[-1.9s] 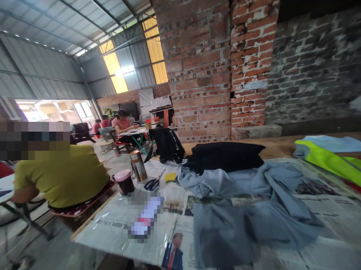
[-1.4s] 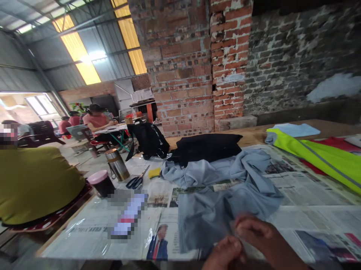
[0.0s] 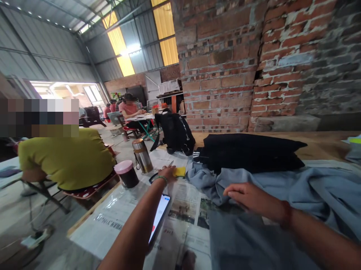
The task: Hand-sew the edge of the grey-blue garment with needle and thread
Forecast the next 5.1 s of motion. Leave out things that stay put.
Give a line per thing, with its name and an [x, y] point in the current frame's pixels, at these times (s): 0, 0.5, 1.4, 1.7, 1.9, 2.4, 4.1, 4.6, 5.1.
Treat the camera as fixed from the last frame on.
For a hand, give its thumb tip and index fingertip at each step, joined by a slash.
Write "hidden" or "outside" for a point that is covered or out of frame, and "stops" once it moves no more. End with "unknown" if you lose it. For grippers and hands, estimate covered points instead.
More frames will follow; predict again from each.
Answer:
left hand: [174, 180]/[176, 168] [180, 181]/[173, 176] [182, 182]/[174, 177] [181, 180]/[174, 177] [181, 179]/[174, 176] [183, 183]/[180, 162] outside outside outside
right hand: [228, 193]/[224, 197] [191, 166]/[190, 168] [181, 169]/[181, 167] [180, 175]/[182, 173] [180, 171]/[181, 170] [212, 170]/[212, 174] unknown

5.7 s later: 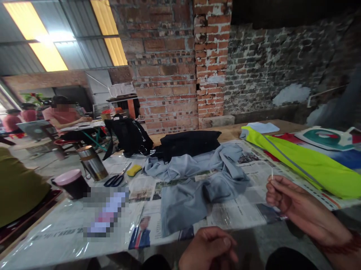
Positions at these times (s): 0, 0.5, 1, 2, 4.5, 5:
sewing needle with thread: [272, 174] [261, 183] [269, 184] [243, 249] hidden hidden
left hand: [230, 240]/[234, 248] [187, 232]/[190, 238] [170, 230]/[171, 228] [245, 256]/[246, 258] [245, 220]/[249, 224] [227, 215]/[229, 217]
right hand: [272, 184]/[271, 181] [261, 191]/[261, 190] [268, 192]/[268, 191] [248, 265]/[245, 261] unknown

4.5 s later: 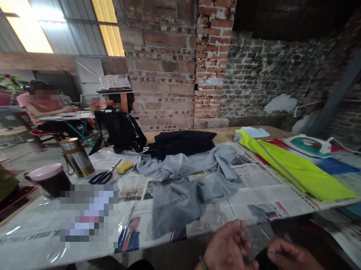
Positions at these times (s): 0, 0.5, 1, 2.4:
left hand: [240, 222]/[244, 225] [222, 216]/[224, 218] [213, 247]/[215, 256] [222, 236]/[218, 244]

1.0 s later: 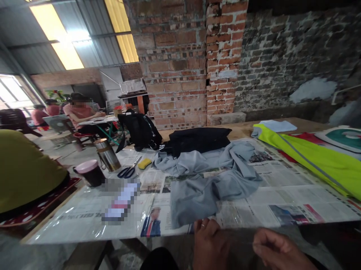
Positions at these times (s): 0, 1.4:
left hand: [229, 240]/[232, 249] [238, 230]/[234, 237]

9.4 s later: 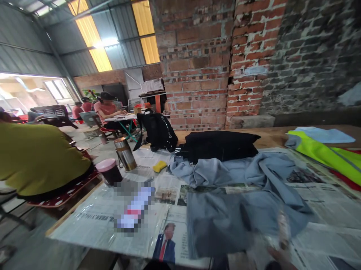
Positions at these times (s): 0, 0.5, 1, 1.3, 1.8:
black-handled scissors: hidden hidden [254, 223] [232, 211] [259, 221]
left hand: [206, 219]/[210, 224] [214, 204]/[211, 204] [222, 224]/[220, 227] [227, 233]/[230, 240] [212, 212]/[212, 211]

